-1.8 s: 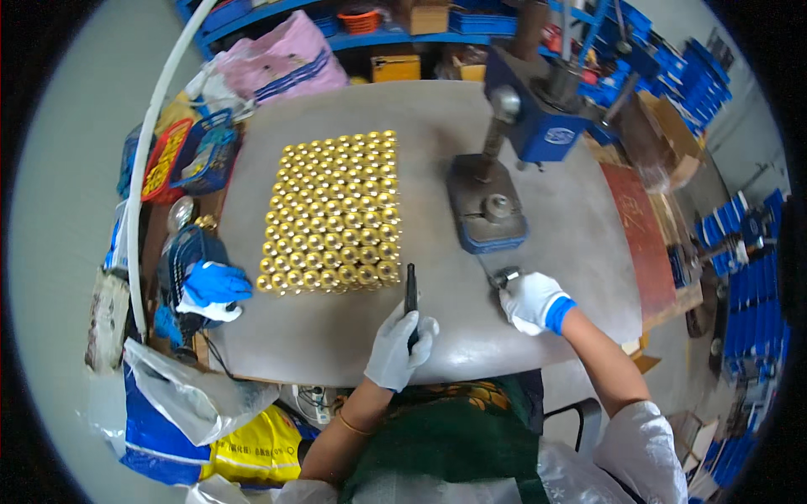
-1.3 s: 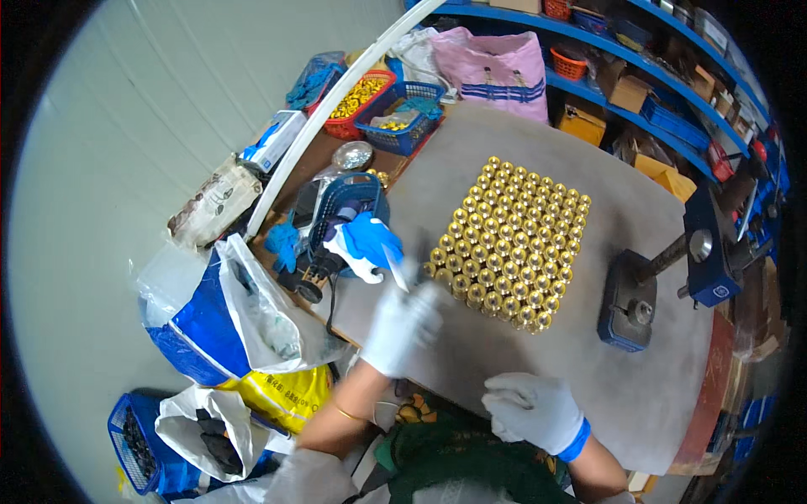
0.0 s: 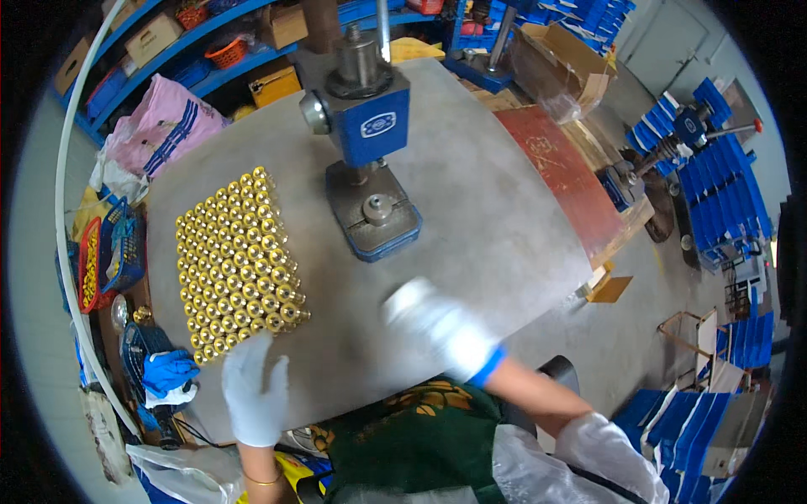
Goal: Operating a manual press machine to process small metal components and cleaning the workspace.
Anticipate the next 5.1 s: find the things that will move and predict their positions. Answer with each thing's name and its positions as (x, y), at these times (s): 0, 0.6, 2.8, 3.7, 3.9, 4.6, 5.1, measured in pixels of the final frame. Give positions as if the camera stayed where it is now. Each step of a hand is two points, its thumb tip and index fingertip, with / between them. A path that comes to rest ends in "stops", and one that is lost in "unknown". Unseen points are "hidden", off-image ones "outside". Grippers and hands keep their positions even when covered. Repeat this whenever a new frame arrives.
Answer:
blue manual press with red-knob lever: (366, 139) (366, 139) (366, 139) (407, 147) (470, 146) (595, 126) (642, 99)
white cleaning rag: (406, 300) (422, 151) (456, 281) stops
left hand: (279, 364)/(265, 339) (323, 380)/(309, 363) (302, 407)/(281, 395) (330, 215)/(317, 232) (410, 147)/(370, 161) (597, 118)/(562, 126) (650, 97)/(615, 94)
right hand: (414, 325)/(413, 322) (425, 153)/(413, 144) (431, 97)/(424, 115) (432, 125)/(395, 77) (491, 100)/(476, 121) (587, 119)/(587, 127) (631, 98)/(625, 113)

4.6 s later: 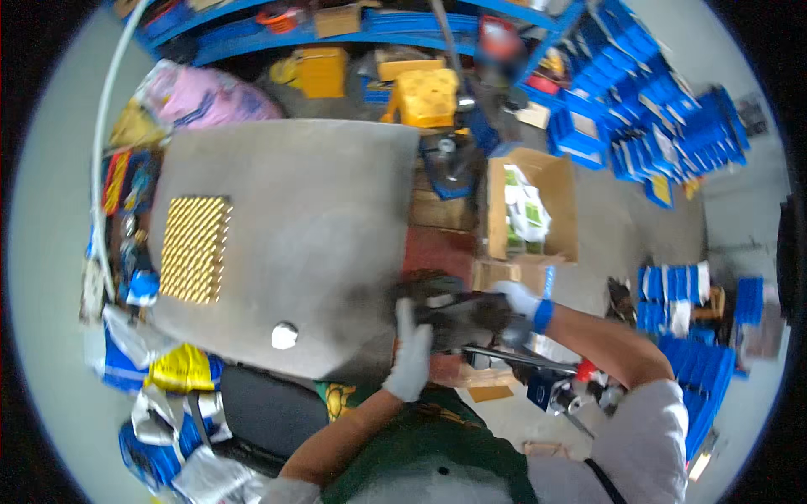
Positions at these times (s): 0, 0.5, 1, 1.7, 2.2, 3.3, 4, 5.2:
blue manual press with red-knob lever: (456, 318) (579, 316) (546, 312) stops
white cleaning rag: (285, 335) (285, 335) (285, 335) (285, 335) (285, 335) (285, 336) (259, 195) (291, 364)
left hand: (426, 327)/(412, 302) (581, 326)/(552, 291) (501, 337)/(493, 318) (217, 401)/(218, 398) (218, 402)/(203, 402) (195, 351)/(194, 346) (217, 323)/(214, 318) (214, 322)/(214, 316)
right hand: (486, 296)/(480, 301) (595, 294)/(573, 301) (615, 225)/(613, 212) (315, 360)/(320, 358) (385, 464)/(389, 466) (318, 329)/(336, 329) (278, 192)/(274, 190) (315, 373)/(312, 369)

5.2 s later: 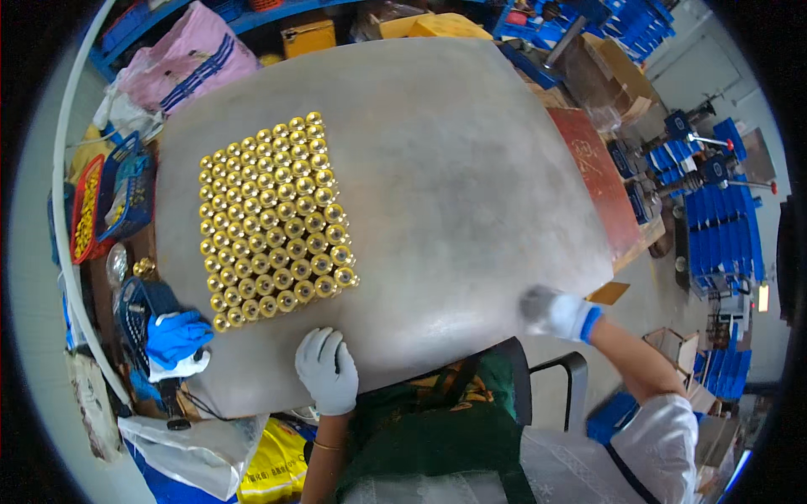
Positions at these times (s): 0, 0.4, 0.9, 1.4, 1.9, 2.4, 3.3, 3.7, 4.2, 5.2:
white cleaning rag: (536, 309) (440, 117) (460, 211) (434, 145) (537, 305) (434, 66) (528, 134) (484, 131) (496, 307) (581, 282)
left hand: (344, 347)/(340, 337) (345, 350)/(341, 339) (347, 348)/(345, 337) (343, 350)/(342, 342) (342, 351)/(341, 342) (343, 354)/(344, 345) (335, 349)/(335, 342) (345, 359)/(338, 348) (315, 367)/(310, 357) (328, 377)/(329, 364)
right hand: (534, 324)/(528, 321) (446, 122)/(437, 112) (473, 224)/(468, 216) (441, 150)/(428, 143) (536, 320)/(534, 319) (426, 72)/(426, 67) (523, 140)/(517, 130) (485, 148)/(486, 148) (520, 318)/(507, 313) (581, 292)/(574, 288)

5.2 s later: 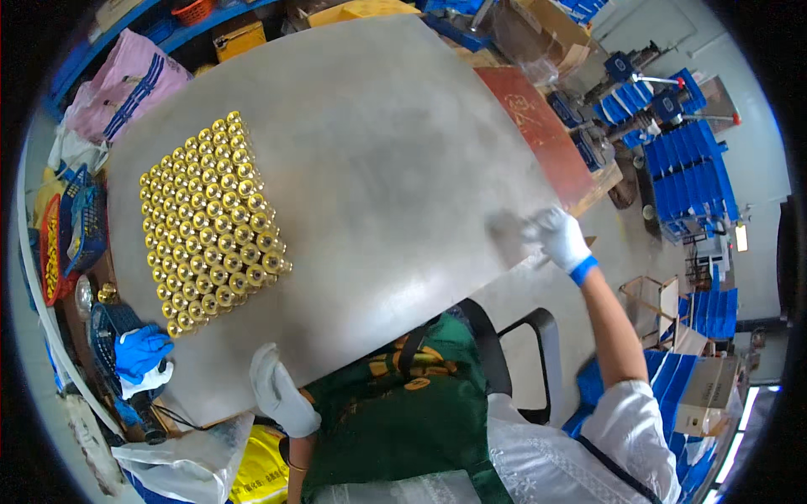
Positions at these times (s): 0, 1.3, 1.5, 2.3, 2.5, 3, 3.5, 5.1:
white cleaning rag: (531, 233) (414, 230) (559, 262) (439, 135) (550, 280) (375, 256) (231, 382) (384, 114)
left hand: (279, 365)/(278, 351) (285, 367)/(281, 354) (304, 350)/(305, 340) (331, 323)/(331, 309) (334, 315)/(335, 305) (319, 331)/(298, 305) (225, 394)/(201, 379) (286, 342)/(278, 329)
right hand: (538, 245)/(528, 243) (421, 252)/(425, 250) (549, 266)/(547, 266) (439, 140)/(447, 148) (544, 280)/(541, 274) (407, 255)/(375, 230) (268, 347)/(261, 336) (372, 126)/(382, 138)

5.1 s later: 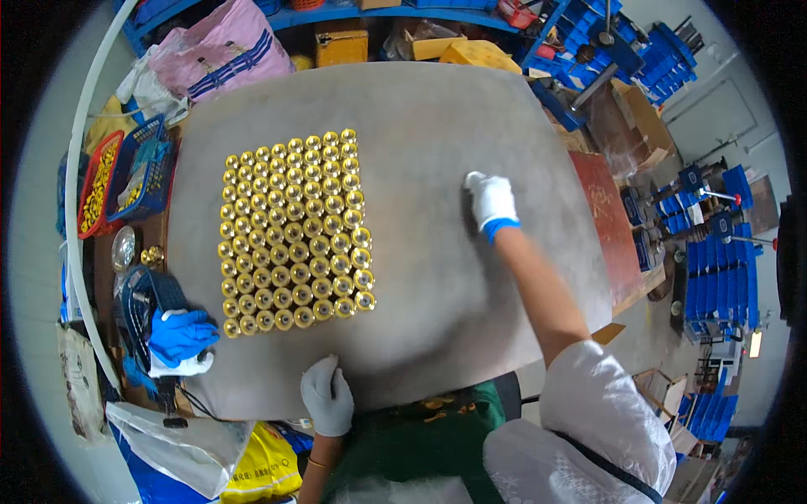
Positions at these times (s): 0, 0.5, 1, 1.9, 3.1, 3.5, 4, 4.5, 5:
white cleaning rag: (475, 181) (461, 125) (482, 135) (476, 181) (456, 344) (511, 228) (519, 130) (587, 297) (346, 336)
left hand: (335, 374)/(333, 362) (346, 384)/(344, 370) (344, 387)/(339, 371) (332, 379)/(331, 365) (330, 370)/(327, 356) (333, 376)/(330, 363) (336, 379)/(332, 366) (329, 371)/(327, 361) (297, 422)/(291, 412)
right hand: (462, 190)/(467, 203) (466, 135)/(466, 138) (473, 144)/(475, 154) (482, 189)/(479, 198) (477, 353)/(479, 352) (509, 238)/(507, 243) (518, 135)/(515, 136) (583, 307)/(581, 293) (348, 346)/(350, 341)

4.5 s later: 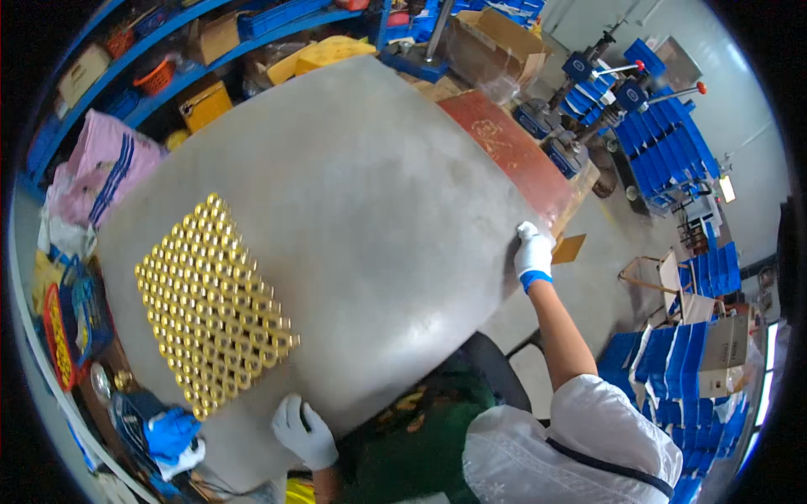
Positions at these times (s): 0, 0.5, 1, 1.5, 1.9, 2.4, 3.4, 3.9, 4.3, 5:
white cleaning rag: (526, 232) (301, 371) (250, 475) (273, 482) (239, 464) outside (360, 319) (352, 320) (351, 196) (328, 214)
left hand: (303, 409)/(297, 400) (295, 463)/(285, 457) outside outside outside outside (308, 441)/(293, 427) (313, 434)/(299, 420) (312, 435)/(297, 423) (309, 422)/(287, 414)
right hand: (525, 244)/(518, 231) (307, 380)/(308, 374) (255, 471)/(254, 471) (273, 478)/(270, 478) (235, 458)/(228, 461) (258, 497)/outside (368, 313)/(362, 302) (366, 332)/(362, 327) (347, 200)/(354, 212) (340, 210)/(340, 214)

